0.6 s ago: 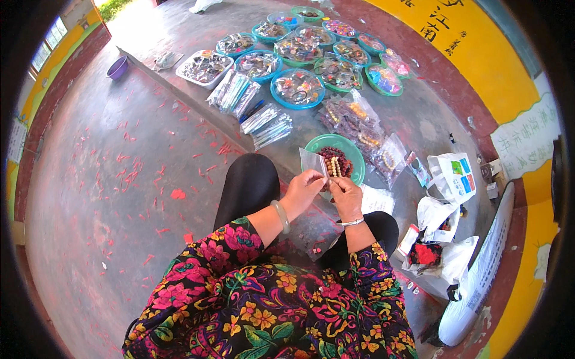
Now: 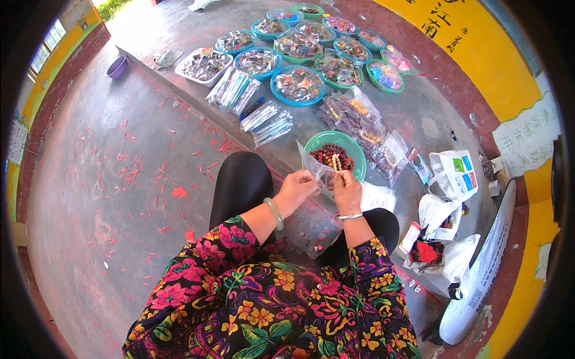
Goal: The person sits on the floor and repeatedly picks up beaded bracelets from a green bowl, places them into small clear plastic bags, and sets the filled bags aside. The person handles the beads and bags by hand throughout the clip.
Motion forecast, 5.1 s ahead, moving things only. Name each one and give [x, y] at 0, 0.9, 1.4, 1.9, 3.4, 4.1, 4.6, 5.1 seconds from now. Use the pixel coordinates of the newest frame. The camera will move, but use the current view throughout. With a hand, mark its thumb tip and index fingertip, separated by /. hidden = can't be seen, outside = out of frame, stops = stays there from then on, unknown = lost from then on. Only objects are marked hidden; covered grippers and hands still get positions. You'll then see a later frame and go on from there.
small clear plastic bag: [315, 170] [317, 192] [326, 194] [321, 187] [315, 158] [326, 180] [329, 181] [332, 176]
cream beaded bracelet: [337, 162] [337, 162] [337, 162] [337, 162] [343, 164] [341, 175] [334, 181] [335, 186]
left hand: [316, 183]/[316, 184] [304, 187]/[304, 187] [311, 184]/[307, 186] [306, 181]/[304, 182] [302, 153]/[302, 154] [318, 170]/[314, 172] [324, 171]/[322, 172] [324, 151]/[329, 156]
right hand: [335, 176]/[335, 177] [335, 192]/[335, 189] [351, 210]/[356, 193] [346, 253]/[350, 237] [353, 160]/[355, 156] [352, 176]/[350, 167] [352, 173]/[348, 164] [342, 195]/[335, 176]

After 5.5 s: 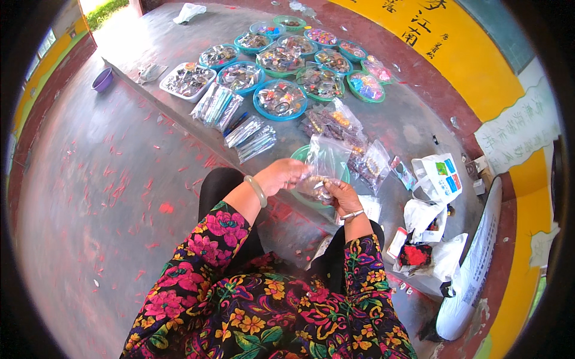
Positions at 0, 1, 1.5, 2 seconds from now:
small clear plastic bag: [325, 167] [373, 163] stops
cream beaded bracelet: [320, 188] [365, 176] [369, 161] [369, 161]
left hand: [306, 166]/[307, 168] [314, 185]/[313, 188] [313, 191]/[311, 191] [308, 194]/[304, 193]
right hand: [327, 184]/[323, 183] [377, 171]/[375, 172] [378, 185]/[376, 186] [357, 226]/[359, 226]

